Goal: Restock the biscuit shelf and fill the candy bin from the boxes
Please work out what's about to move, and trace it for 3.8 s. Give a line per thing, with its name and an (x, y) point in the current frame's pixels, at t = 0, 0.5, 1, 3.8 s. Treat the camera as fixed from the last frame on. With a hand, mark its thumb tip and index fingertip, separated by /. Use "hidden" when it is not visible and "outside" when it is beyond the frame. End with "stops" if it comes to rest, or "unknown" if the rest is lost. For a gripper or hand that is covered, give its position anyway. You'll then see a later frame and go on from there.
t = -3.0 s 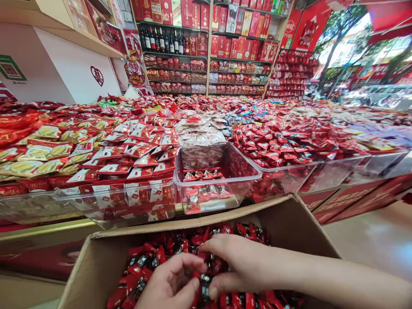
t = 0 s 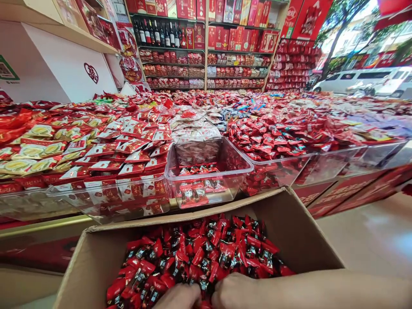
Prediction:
right hand: outside (215, 270)/(212, 267) (201, 268)/(204, 262) (223, 287)/(217, 293)

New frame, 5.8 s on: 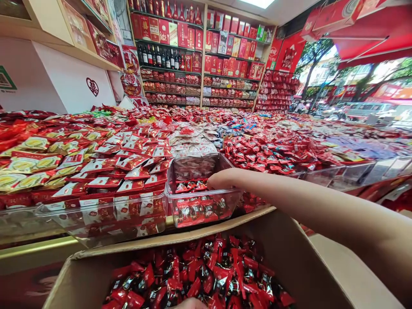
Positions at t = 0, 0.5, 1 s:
right hand: (208, 192)/(210, 191) (208, 226)/(207, 229) outside/(198, 303)

